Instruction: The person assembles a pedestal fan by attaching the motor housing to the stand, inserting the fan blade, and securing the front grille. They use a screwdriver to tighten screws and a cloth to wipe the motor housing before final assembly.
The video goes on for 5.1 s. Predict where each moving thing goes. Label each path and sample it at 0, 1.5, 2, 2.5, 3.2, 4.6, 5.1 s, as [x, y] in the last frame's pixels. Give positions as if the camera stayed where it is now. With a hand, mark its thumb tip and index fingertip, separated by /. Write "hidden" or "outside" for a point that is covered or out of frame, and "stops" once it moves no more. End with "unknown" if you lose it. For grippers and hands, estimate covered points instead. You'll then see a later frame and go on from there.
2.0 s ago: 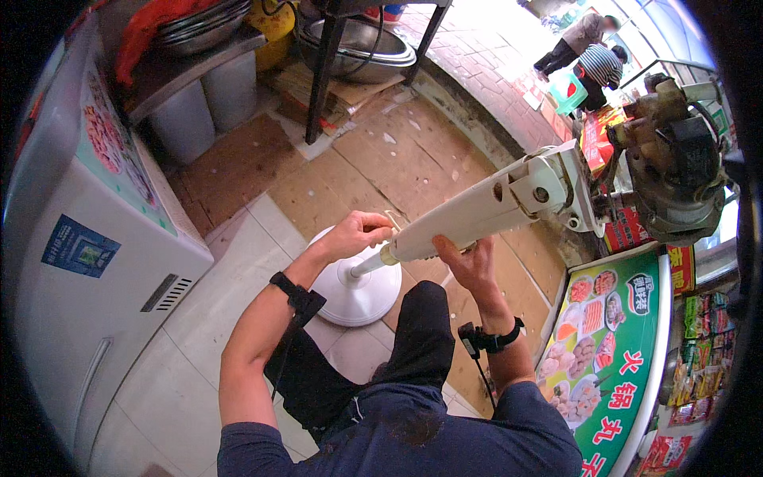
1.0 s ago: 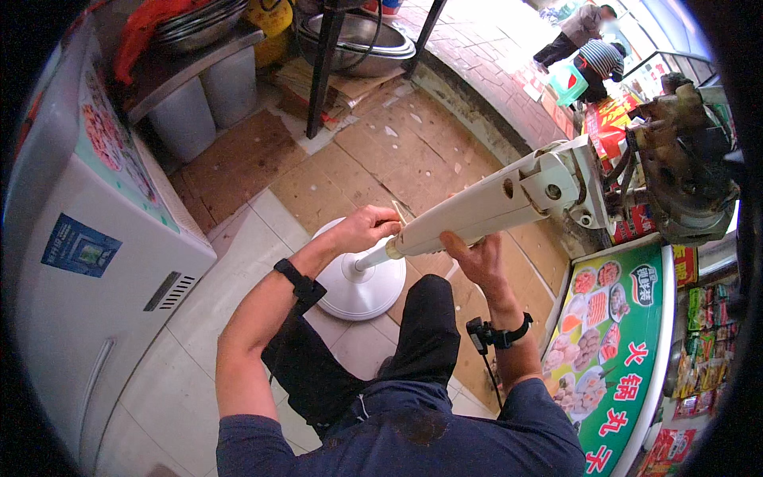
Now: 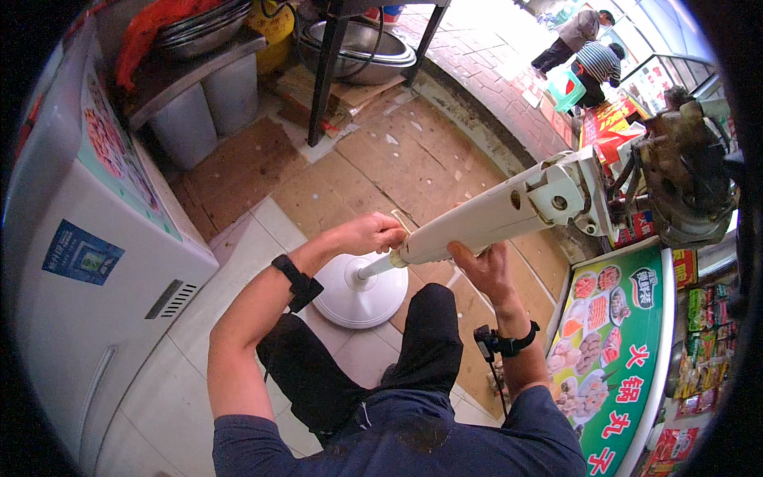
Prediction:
white pedestal fan stand with exposed motor: [498, 213] [496, 213] [497, 192] [498, 203] [500, 213] [500, 213] [526, 226]
cream power cord: [402, 218] [393, 217] [385, 204] stops
left hand: [401, 235]/[401, 244] [394, 249]/[401, 237] [323, 300]/[322, 289] [324, 327]/[323, 310] [383, 343]/[377, 330] [519, 273]/[501, 225] [538, 228]/[513, 193]
right hand: [445, 244]/[454, 220] [446, 246]/[460, 204] [464, 216]/[476, 172] [475, 235]/[471, 193] [492, 390]/[490, 351] [605, 280]/[583, 249] [631, 227]/[584, 224]

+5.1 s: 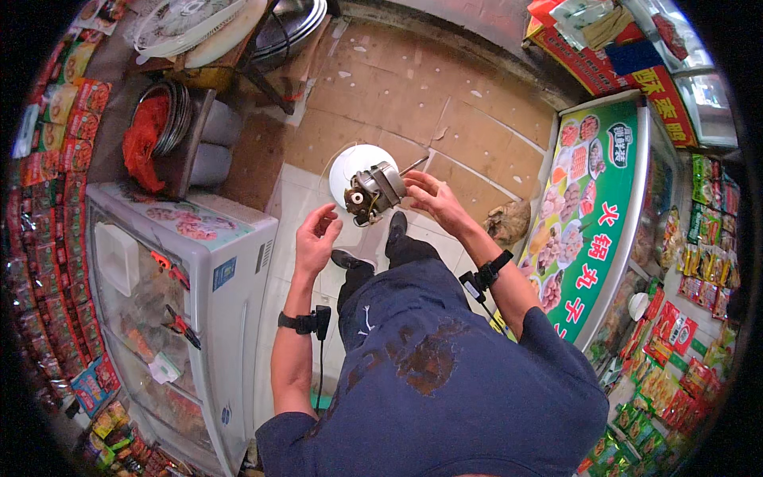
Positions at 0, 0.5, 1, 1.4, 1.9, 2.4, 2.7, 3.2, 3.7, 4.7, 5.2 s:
left hand: [339, 221]/[335, 206] [331, 240]/[326, 231] [331, 251]/[327, 241] [340, 268]/[336, 262] [346, 289]/[346, 286] [350, 288]/[346, 283] [361, 300]/[357, 294] [342, 296]/[337, 291] [307, 276]/[303, 272] [198, 38]/[201, 43] [190, 37]/[193, 40]
right hand: [412, 188]/[407, 176] [417, 167]/[409, 171] [410, 176]/[401, 175] [404, 191]/[397, 190] [424, 253]/[417, 247] [419, 230]/[423, 227] [414, 215]/[418, 214] [426, 239]/[424, 229] [423, 232]/[421, 224] [429, 281]/[435, 278] [432, 265]/[437, 261]

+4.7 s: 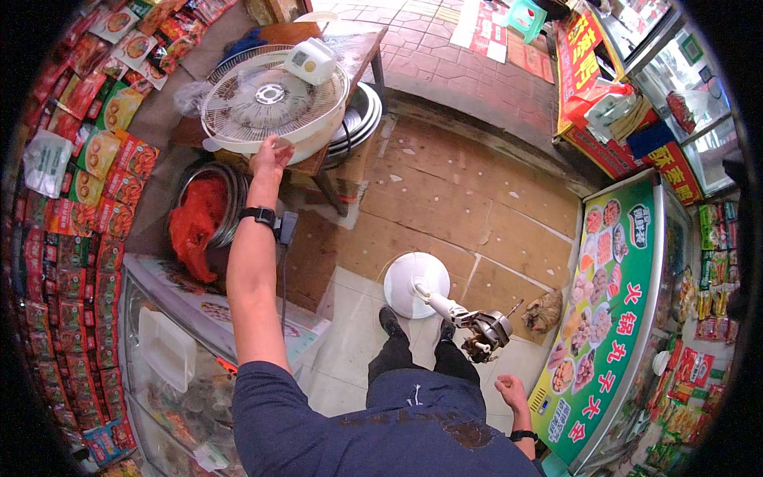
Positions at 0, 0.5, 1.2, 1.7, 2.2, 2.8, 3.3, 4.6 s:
white pedestal fan stand with exposed motor: [451, 310] [451, 310] [451, 310] [451, 310] [451, 310] [442, 307] [442, 291] [421, 255]
left hand: [275, 133]/[275, 139] [268, 132]/[271, 135] [262, 127]/[260, 126] [258, 135]/[261, 139] [362, 262]/[355, 244] [449, 305]/[426, 303] [452, 289]/[428, 295] [436, 242]/[409, 243]
right hand: [495, 384]/[498, 379] [498, 370]/[500, 366] [496, 370]/[499, 365] [505, 366]/[508, 362] [544, 300]/[543, 294] [553, 271]/[548, 265] [525, 213]/[519, 210] [332, 220]/[331, 231]

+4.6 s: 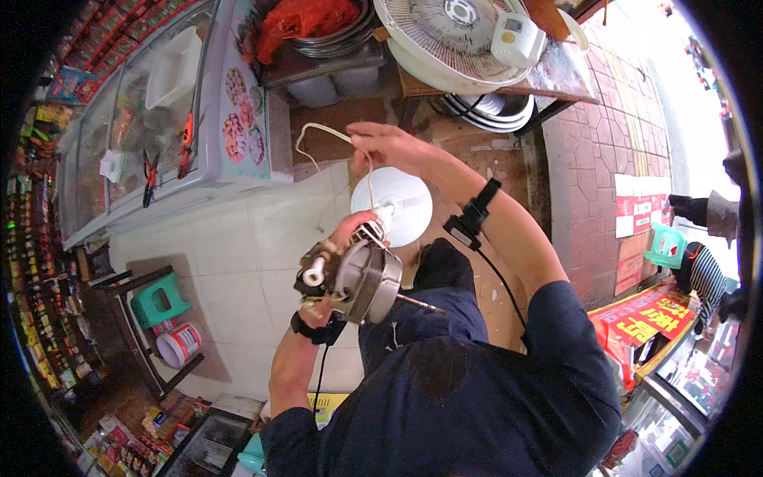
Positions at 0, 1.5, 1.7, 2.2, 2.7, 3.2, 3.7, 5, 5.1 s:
white pedestal fan stand with exposed motor: [370, 238] [390, 189] [389, 187] [374, 199] stops
cream power cord: [355, 143] [333, 165] [315, 150] [335, 146] [318, 102] [376, 88] [376, 88] hidden hidden
left hand: [388, 247]/[374, 222] [418, 192]/[402, 168] [417, 195]/[396, 165] [300, 163]/[302, 163] [272, 112]/[266, 109] [253, 194]/[252, 188] [337, 74]/[333, 69] [369, 16]/[352, 13] [367, 13]/[351, 12]
right hand: [355, 135]/[347, 140] [288, 182]/[301, 183] [276, 154]/[294, 170] [302, 135]/[323, 147] [316, 94]/[325, 107] [388, 133]/[386, 119] [516, 83]/[536, 61] [527, 33]/[517, 33] [527, 33]/[517, 33]

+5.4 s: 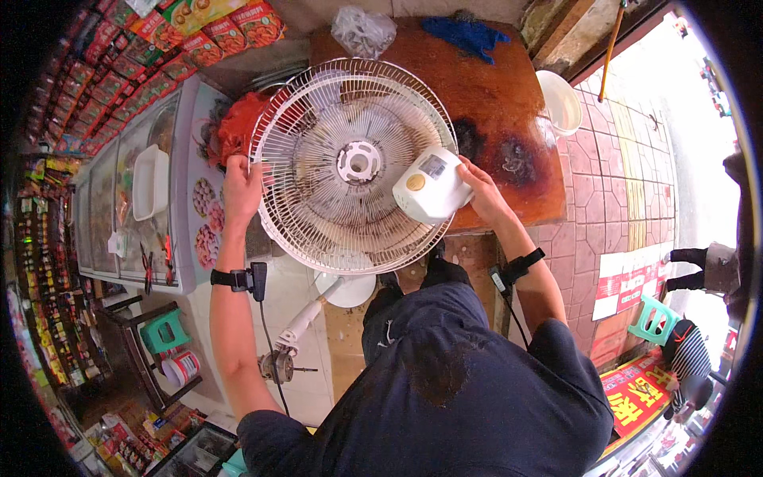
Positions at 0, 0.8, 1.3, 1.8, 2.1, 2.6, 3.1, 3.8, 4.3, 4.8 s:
rear wire grille with open hub: [358, 163] [442, 70] [488, 100] [497, 101] stops
white motor housing with labels: [432, 186] [576, 153] [532, 181] [531, 189] [513, 203] [520, 197] [532, 184] stops
translucent five-blade fan propeller: hidden [339, 148] [339, 148] [339, 148] [339, 148] [339, 148] [332, 156] [339, 172] [461, 104] [502, 106]
left hand: [257, 162]/[251, 161] [346, 69]/[347, 62] [462, 122]/[458, 118] [468, 130]/[458, 122] [400, 137]/[399, 129] [328, 167]/[318, 155] [341, 208]/[313, 176] [308, 230]/[307, 193] [379, 164]/[357, 131] [356, 191]/[328, 172]
right hand: [462, 164]/[451, 158] [605, 170]/[595, 157] [525, 202]/[526, 199] [519, 210]/[522, 206] [540, 200]/[528, 196] [551, 198]/[538, 199] [476, 177]/[473, 166] [445, 153]/[405, 168] [486, 148]/[481, 124] [502, 134]/[509, 117]

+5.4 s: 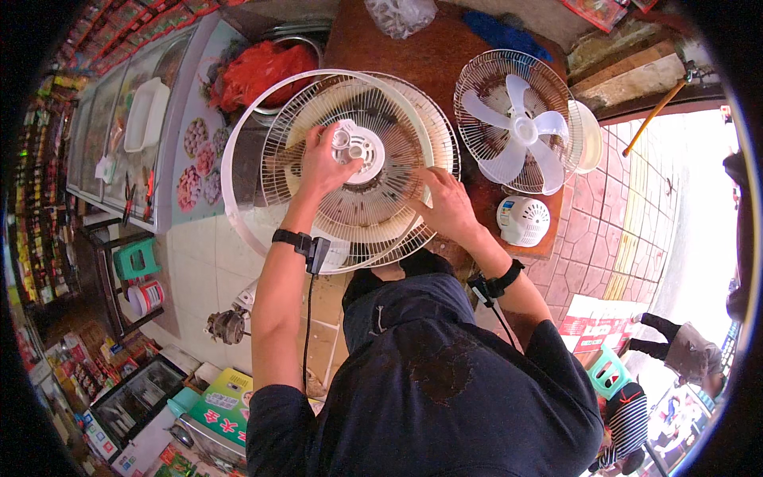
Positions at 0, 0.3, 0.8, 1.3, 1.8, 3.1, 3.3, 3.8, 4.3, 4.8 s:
white motor housing with labels: [522, 221] [522, 221] [522, 221] [522, 221] [522, 221] [523, 215] [536, 224] [509, 208] [575, 323] [503, 360]
round white slotted motor cover plate: [358, 153] [381, 185] [381, 192] [383, 189] [335, 178] [405, 198] [407, 205] [327, 252] [274, 284] [365, 317]
white plastic grille rim ring: [328, 171] [333, 169] [361, 168] [367, 163] [363, 157] [512, 106] stops
left hand: [359, 161]/[336, 125] [379, 196]/[361, 163] [339, 188]/[321, 166] [383, 204]/[352, 169] [318, 190]/[314, 172] [381, 207]/[376, 179] [382, 214]/[377, 180] [300, 269]/[286, 226] [278, 300]/[260, 275] [342, 313]/[334, 295]
right hand: [411, 201]/[419, 168] [419, 195]/[425, 162] [461, 173]/[460, 144] [462, 179]/[464, 147] [462, 167]/[461, 131] [504, 228]/[542, 201] [534, 225]/[556, 208] [554, 205]/[548, 174] [562, 298]/[610, 313] [520, 321]/[559, 312]

